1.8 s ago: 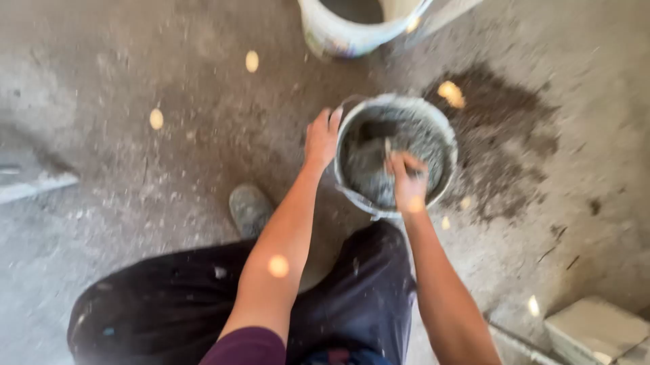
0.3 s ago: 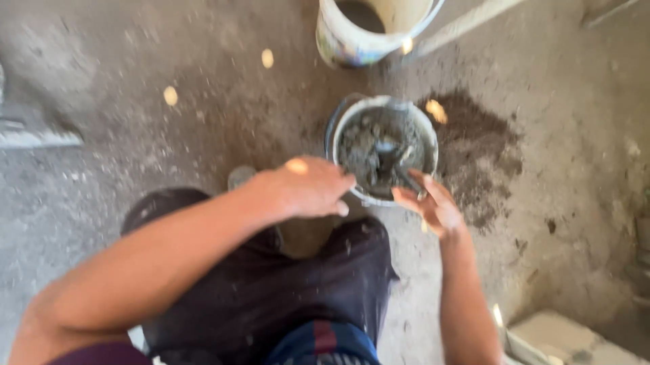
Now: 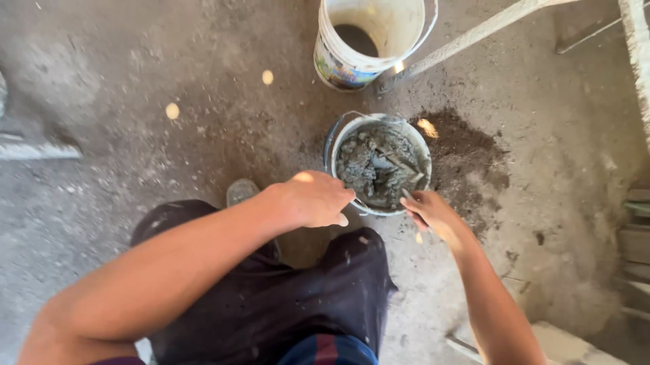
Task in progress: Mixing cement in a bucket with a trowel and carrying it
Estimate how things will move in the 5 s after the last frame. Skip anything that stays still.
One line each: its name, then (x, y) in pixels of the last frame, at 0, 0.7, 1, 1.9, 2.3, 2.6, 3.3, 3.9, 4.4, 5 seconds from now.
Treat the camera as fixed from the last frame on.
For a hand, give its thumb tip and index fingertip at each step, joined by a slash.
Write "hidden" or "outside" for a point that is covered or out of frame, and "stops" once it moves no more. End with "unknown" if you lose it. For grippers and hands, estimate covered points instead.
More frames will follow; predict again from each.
metal trowel with blue-grey handle: (408, 176) (424, 153) (408, 191) (442, 188) (465, 198) (492, 201) (454, 214) (452, 180) (478, 183) (460, 215)
left hand: (345, 219)/(341, 200) (343, 218)/(340, 198) (340, 220)/(339, 198) (314, 191)/(312, 177) (337, 191)/(335, 179) (343, 200)/(338, 185) (329, 208)/(324, 190) (327, 196)/(323, 180) (332, 201)/(331, 183) (331, 205)/(327, 185)
right hand: (404, 203)/(411, 215) (389, 174)/(388, 186) (387, 208)/(388, 226) (438, 201)/(427, 201) (438, 222)/(447, 213) (483, 229)/(472, 221) (428, 233)/(422, 235) (451, 187)/(438, 187) (472, 203)/(461, 200) (423, 231)/(423, 231)

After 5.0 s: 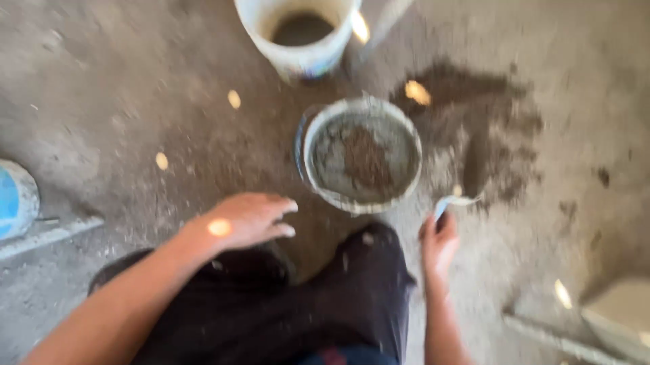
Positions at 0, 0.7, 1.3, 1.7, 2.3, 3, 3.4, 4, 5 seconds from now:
metal trowel with blue-grey handle: (469, 185) (447, 234) (450, 238) (446, 252) (446, 252) (497, 181) (527, 112) (491, 128) (481, 163)
left hand: (290, 233)/(287, 209) (362, 190)/(365, 184) (291, 145)/(290, 148) (189, 223)/(198, 189) (231, 204)/(229, 183) (236, 214)/(243, 185) (230, 222)/(228, 202) (249, 203)/(244, 187) (242, 225)/(247, 199)
right hand: (429, 215)/(432, 214) (436, 258)/(434, 263) (453, 247)/(452, 251) (512, 109)/(522, 110) (548, 265)/(542, 246) (495, 204)/(488, 209) (529, 128)/(521, 146) (500, 144)/(492, 156) (456, 204)/(459, 201)

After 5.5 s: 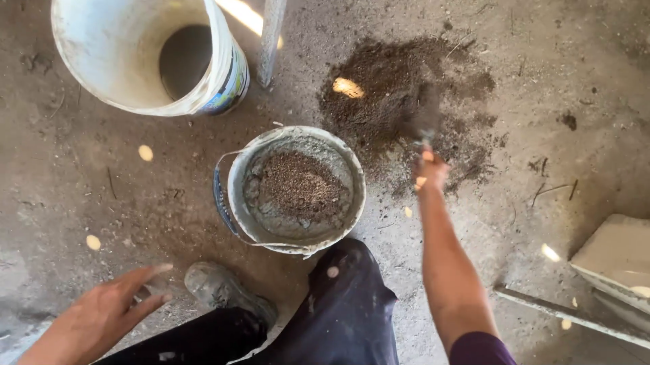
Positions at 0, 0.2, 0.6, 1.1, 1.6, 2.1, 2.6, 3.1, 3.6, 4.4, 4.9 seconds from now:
metal trowel with blue-grey handle: (427, 122) (419, 117) (452, 98) (433, 73) (431, 115) (442, 62) (414, 43) (419, 84) (428, 108) (407, 167) (389, 180)
left hand: (168, 302)/(172, 271) (179, 303)/(182, 269) (175, 303)/(173, 269) (179, 293)/(171, 272) (183, 292)/(181, 260) (166, 315)/(161, 287) (175, 306)/(173, 278) (178, 292)/(175, 264) (169, 310)/(163, 280) (172, 343)/(170, 303) (169, 332)/(172, 287)
right hand: (430, 150)/(421, 153) (425, 142)/(415, 151) (468, 120)/(459, 132) (453, 83)/(446, 96) (462, 165)/(452, 179) (445, 99)/(450, 112) (442, 54)/(443, 66) (452, 114)/(452, 109) (440, 131)/(437, 146) (408, 214)/(410, 208) (395, 205)/(392, 205)

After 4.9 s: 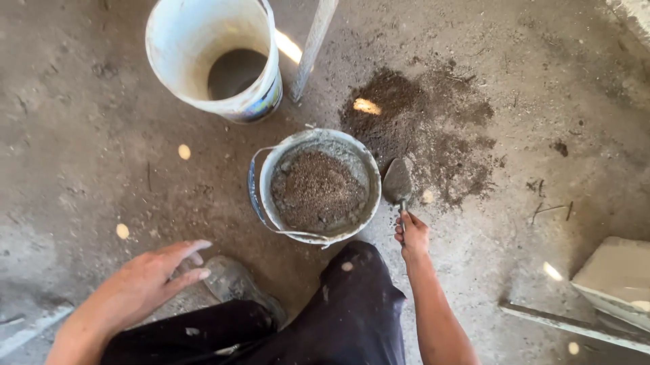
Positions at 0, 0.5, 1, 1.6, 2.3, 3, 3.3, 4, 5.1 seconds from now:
metal trowel with blue-grey handle: (398, 190) (416, 190) (389, 156) (411, 186) (352, 149) outside outside outside outside
left hand: (205, 277)/(209, 244) (206, 275)/(209, 246) (202, 274)/(204, 245) (214, 285)/(214, 257) (303, 269)/(292, 268) (296, 323)/(286, 316) (303, 297)/(295, 302) (345, 260)/(338, 263) (306, 268)/(298, 278)
right hand: (403, 212)/(400, 212) (416, 213)/(412, 213) (393, 167)/(387, 169) (397, 231)/(402, 223) (331, 185)/(343, 189) (501, 89)/(488, 126) outside/(642, 78) (649, 34)/(642, 83) outside

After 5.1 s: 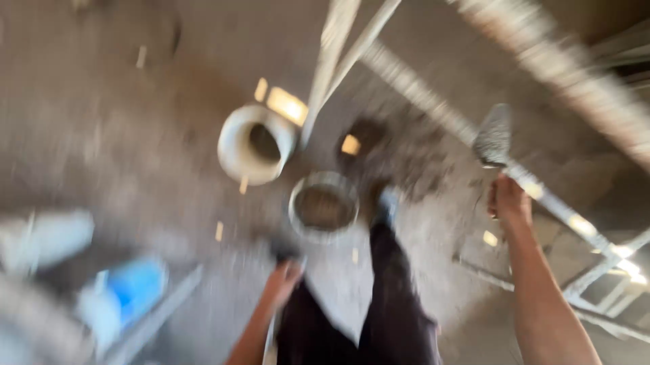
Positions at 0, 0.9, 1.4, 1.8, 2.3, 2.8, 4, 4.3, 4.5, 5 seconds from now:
metal trowel with blue-grey handle: (495, 150) (364, 210) (357, 206) (355, 232) (346, 245) (360, 220) (382, 227) (358, 233) (375, 221) (356, 212)
small bucket of cement mix: (324, 206) (324, 206) (321, 203) (320, 208) (316, 227) (326, 219) (342, 221) stops
left hand: (300, 268)/(298, 271) (284, 226)/(287, 228) (291, 208)/(294, 213) (319, 212)/(323, 222) (313, 235)/(317, 242) (302, 245)/(302, 249) (320, 250)/(315, 249) (325, 252)/(319, 248) stops
right hand: (497, 175)/(490, 187) (358, 227)/(366, 232) (346, 227)/(359, 233) (342, 241)/(352, 243) (341, 252)/(346, 257) (362, 238)/(373, 235) (378, 252)/(384, 252) (356, 254)/(368, 258) (368, 236)/(379, 240) (352, 226)/(353, 225)

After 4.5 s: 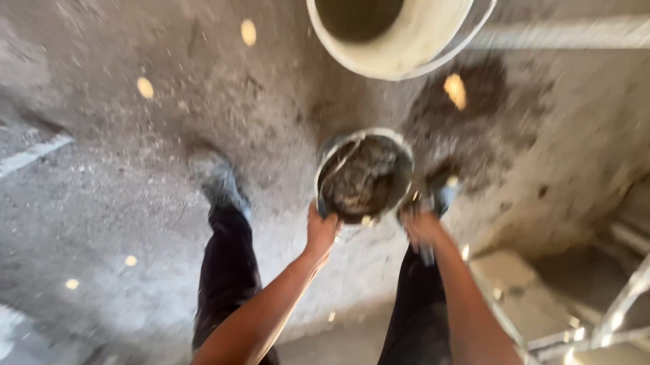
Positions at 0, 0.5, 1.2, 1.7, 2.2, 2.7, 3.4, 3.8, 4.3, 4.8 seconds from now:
metal trowel with blue-grey handle: (414, 206) (406, 188) (384, 197) (388, 191) (385, 183) (406, 196) (377, 180) (407, 185) (397, 178) (391, 161)
small bucket of cement mix: (365, 176) (369, 175) (371, 167) (370, 162) (365, 160) (373, 169) (365, 166) (364, 171) (364, 172) (369, 163)
left hand: (337, 215)/(320, 202) (339, 216)/(328, 203) (355, 209)/(332, 195) (349, 202)/(334, 194) (344, 201)/(326, 193) (358, 211)/(332, 195) (340, 207)/(326, 196) (341, 212)/(323, 199) (341, 207)/(335, 198) (348, 200)/(325, 189)
right hand: (397, 220)/(405, 229) (390, 201)/(392, 201) (381, 221)/(393, 218) (379, 215)/(395, 211) (381, 218)/(394, 215) (391, 223)/(399, 236) (378, 200)/(383, 201) (387, 198)/(393, 217) (386, 199)/(388, 192) (390, 208)/(405, 210)

